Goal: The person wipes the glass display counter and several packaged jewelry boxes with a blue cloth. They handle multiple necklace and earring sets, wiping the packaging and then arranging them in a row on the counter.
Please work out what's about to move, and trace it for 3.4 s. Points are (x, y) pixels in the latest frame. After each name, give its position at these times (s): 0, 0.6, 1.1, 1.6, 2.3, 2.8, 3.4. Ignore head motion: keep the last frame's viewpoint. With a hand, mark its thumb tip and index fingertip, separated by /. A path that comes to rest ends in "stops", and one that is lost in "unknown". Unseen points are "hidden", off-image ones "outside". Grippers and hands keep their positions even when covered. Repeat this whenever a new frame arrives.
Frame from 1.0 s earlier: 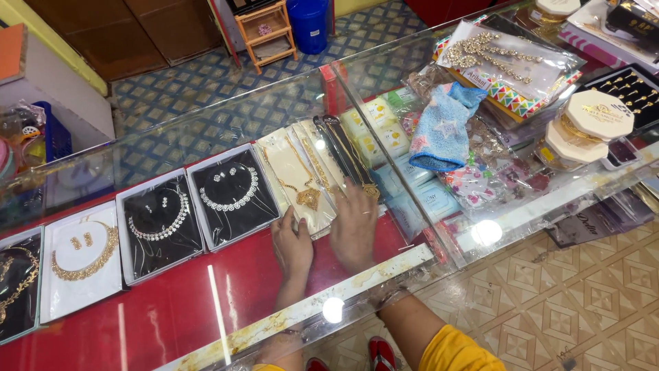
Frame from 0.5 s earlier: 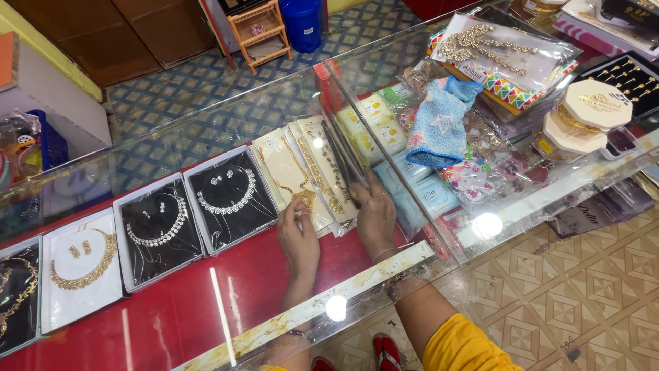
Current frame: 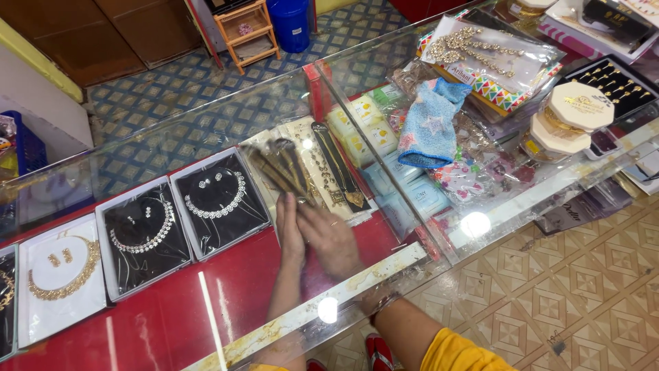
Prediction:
black-backed gold pendant necklace packet: (288, 177) (285, 191) (283, 197) (274, 199) (262, 199) (267, 190) (287, 178)
black-backed gold chain necklace packet: (339, 168) (339, 168) (344, 161) (287, 191) (278, 188) (281, 179) (293, 171)
cream card with beaded necklace: (320, 169) (320, 169) (320, 169) (322, 161) (325, 157) (325, 158) (334, 166)
left hand: (288, 198)/(292, 187) (290, 203)/(279, 185) (289, 206)/(271, 193) (290, 202)/(279, 194) (282, 201)/(272, 194) (289, 195)/(269, 183) (293, 185)/(276, 172)
right hand: (316, 228)/(305, 207) (320, 207)/(321, 182) (357, 199)/(352, 168) (320, 218)/(325, 179) (328, 202)/(336, 173) (327, 205)/(335, 177) (310, 205)/(311, 178)

